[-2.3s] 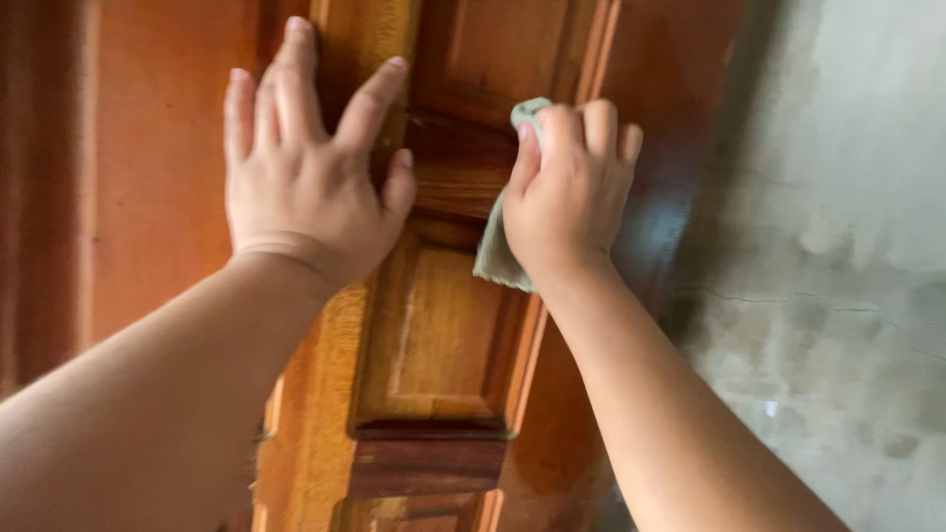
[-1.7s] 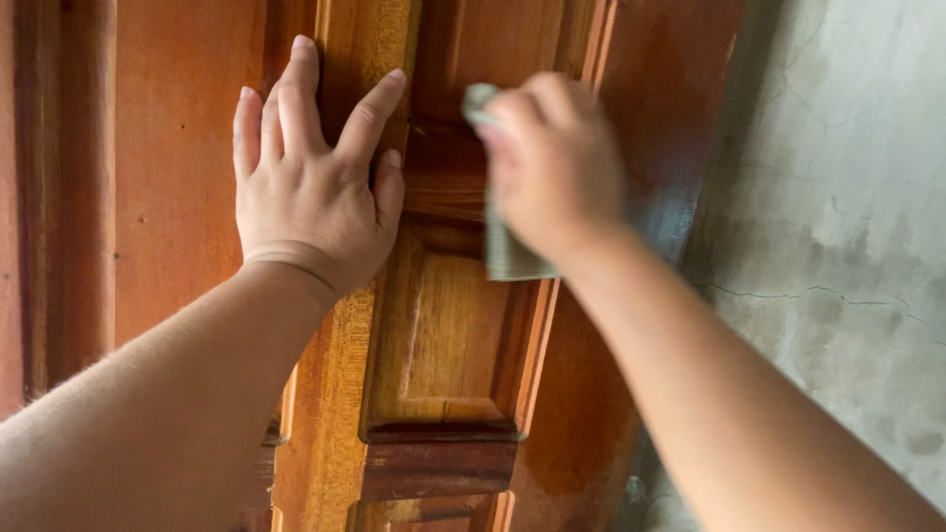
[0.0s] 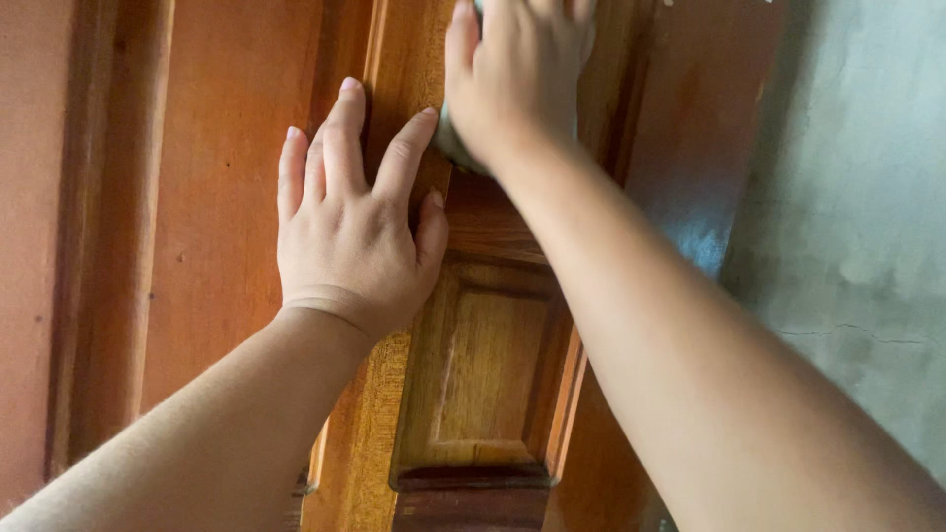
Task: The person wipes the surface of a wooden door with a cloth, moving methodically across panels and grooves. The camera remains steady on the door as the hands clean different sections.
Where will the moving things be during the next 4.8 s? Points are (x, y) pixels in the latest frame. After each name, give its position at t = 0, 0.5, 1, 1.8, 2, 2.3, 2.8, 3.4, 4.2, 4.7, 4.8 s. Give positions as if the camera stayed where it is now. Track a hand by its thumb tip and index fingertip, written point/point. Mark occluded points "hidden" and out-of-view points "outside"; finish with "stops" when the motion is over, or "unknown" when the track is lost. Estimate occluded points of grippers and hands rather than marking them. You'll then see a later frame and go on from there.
pale green cleaning cloth: hidden (469, 104) outside outside outside (568, 95) (608, 147) (622, 45) (618, 177) (699, 14) (684, 50)
left hand: (432, 200)/(422, 108) (435, 206)/(424, 112) (434, 204)/(425, 110) (435, 201)/(426, 107) (434, 202)/(425, 110) (433, 202)/(425, 108) (431, 199)/(422, 104) (430, 193)/(417, 101) (601, 153)/(608, 50) (588, 154)/(591, 53) (589, 152)/(586, 56)

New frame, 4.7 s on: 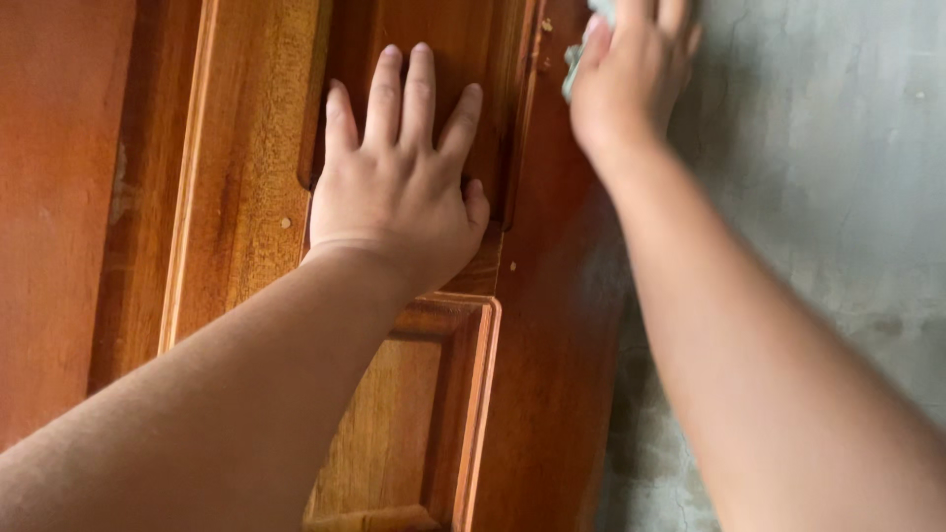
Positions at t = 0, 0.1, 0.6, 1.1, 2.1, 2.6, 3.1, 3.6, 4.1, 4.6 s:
pale green cleaning cloth: (582, 47) (568, 81) (583, 142) (561, 235) (522, 197) (505, 242) (502, 315) (497, 336) (556, 344) (539, 244)
left hand: (472, 185)/(466, 81) (474, 183)/(462, 84) (474, 191)/(462, 95) (467, 190)/(458, 92) (472, 174)/(465, 75) (471, 178)/(438, 187) (478, 200)/(471, 196) (495, 204)/(480, 198) (509, 192)/(492, 189) (505, 254)/(470, 92)
right hand: (603, 34)/outside (584, 90)/(581, 56) (606, 143)/(596, 119) (584, 245)/(574, 235) (548, 126)/(525, 105) (505, 170)/(496, 149) (553, 148)/(485, 176) (532, 245)/(512, 207) (571, 206)/(550, 174) (607, 118)/(593, 92)

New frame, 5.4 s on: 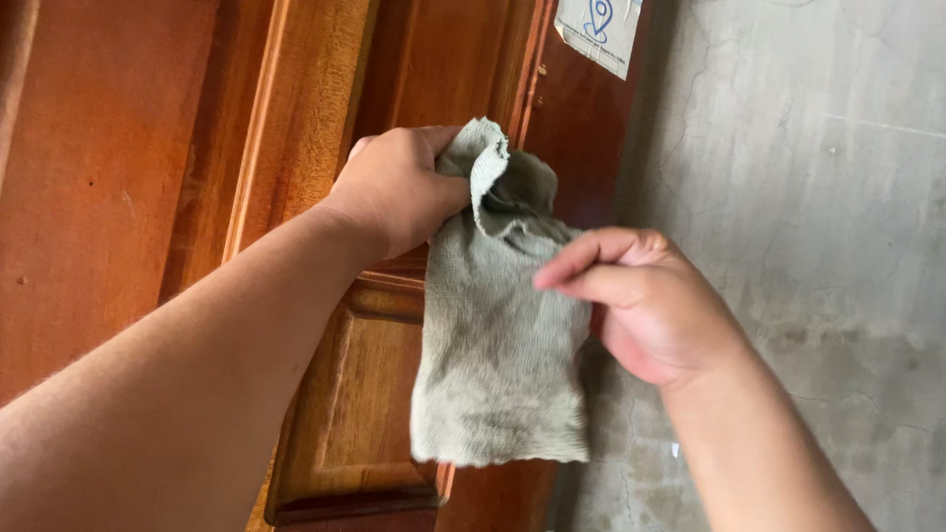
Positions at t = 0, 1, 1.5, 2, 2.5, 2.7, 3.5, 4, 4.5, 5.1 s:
pale green cleaning cloth: (498, 303) (489, 292) (477, 280) (455, 248) (436, 176) (436, 180) (415, 148) (428, 113) (423, 164) (390, 217)
left hand: (479, 189)/(467, 148) (516, 229)/(477, 215) (495, 203)/(483, 198) (487, 179)/(474, 173) (444, 120)/(449, 106) (450, 136)/(441, 122) (418, 179)/(443, 117) (476, 160)/(491, 83) (456, 204)/(480, 157) (445, 250)/(446, 220)
right hand: (550, 274)/(541, 259) (537, 201)/(533, 164) (577, 189)/(590, 140) (533, 218)/(574, 169) (533, 223)/(568, 176) stops

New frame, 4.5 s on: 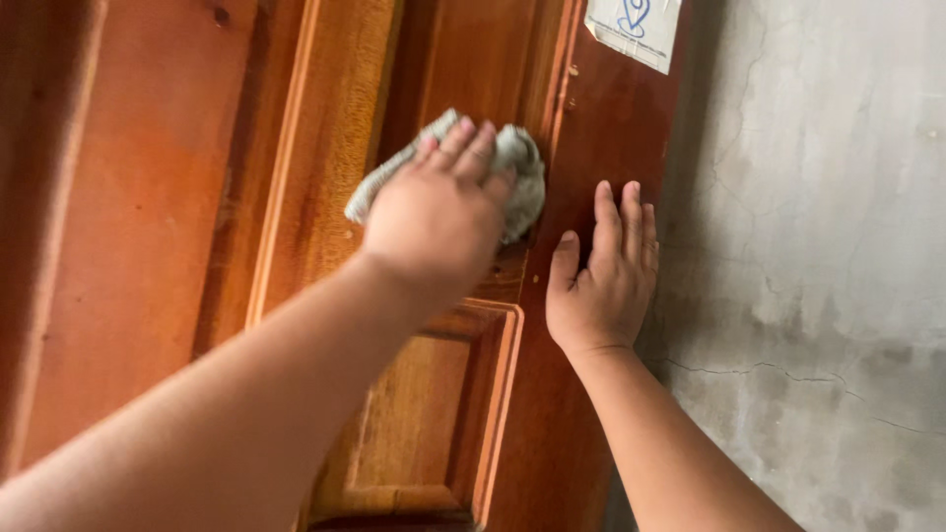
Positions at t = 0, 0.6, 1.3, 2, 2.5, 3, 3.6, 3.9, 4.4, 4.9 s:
pale green cleaning cloth: (451, 174) (418, 228) (299, 269) (386, 20) (341, 137) (339, 65) (299, 142) (245, 329) (311, 22) outside
left hand: (485, 213)/(510, 164) (474, 260)/(475, 230) (324, 310)/(344, 225) (419, 27)/(400, 30) (380, 183)/(386, 89) (390, 98)/(380, 11) (336, 201)/(333, 102) (289, 390)/(299, 288) (346, 44)/outside outside

